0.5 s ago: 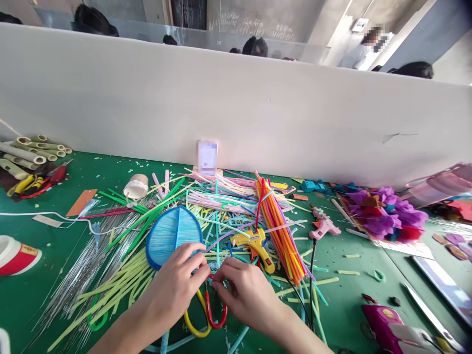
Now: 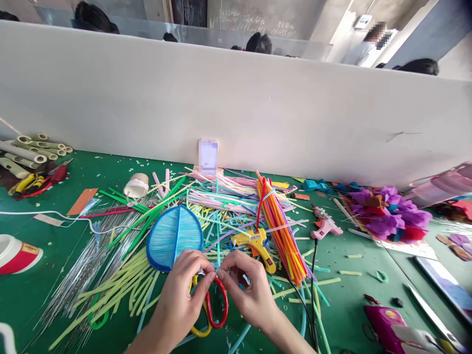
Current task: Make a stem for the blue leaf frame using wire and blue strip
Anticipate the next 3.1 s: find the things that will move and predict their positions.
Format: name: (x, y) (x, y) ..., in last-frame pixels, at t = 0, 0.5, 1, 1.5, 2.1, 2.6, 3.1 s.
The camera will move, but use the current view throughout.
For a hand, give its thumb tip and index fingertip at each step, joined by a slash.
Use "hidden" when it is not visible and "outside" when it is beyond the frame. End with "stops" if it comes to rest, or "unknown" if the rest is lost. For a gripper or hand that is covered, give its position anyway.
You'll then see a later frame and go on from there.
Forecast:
thin light blue strip: (216, 272) (218, 277) (219, 271) (181, 272) (177, 270) (178, 273) (188, 290)
left hand: (212, 269)/(213, 277) (211, 272)/(211, 279) (213, 266)/(212, 275) (167, 270)/(166, 278) (168, 268)/(168, 278) (171, 273)/(171, 281) (182, 285)/(183, 295)
right hand: (218, 270)/(220, 279) (223, 279)/(223, 280) (224, 272)/(227, 279) (199, 269)/(194, 264) (189, 273)/(183, 272) (186, 271)/(182, 270) (195, 291)/(194, 298)

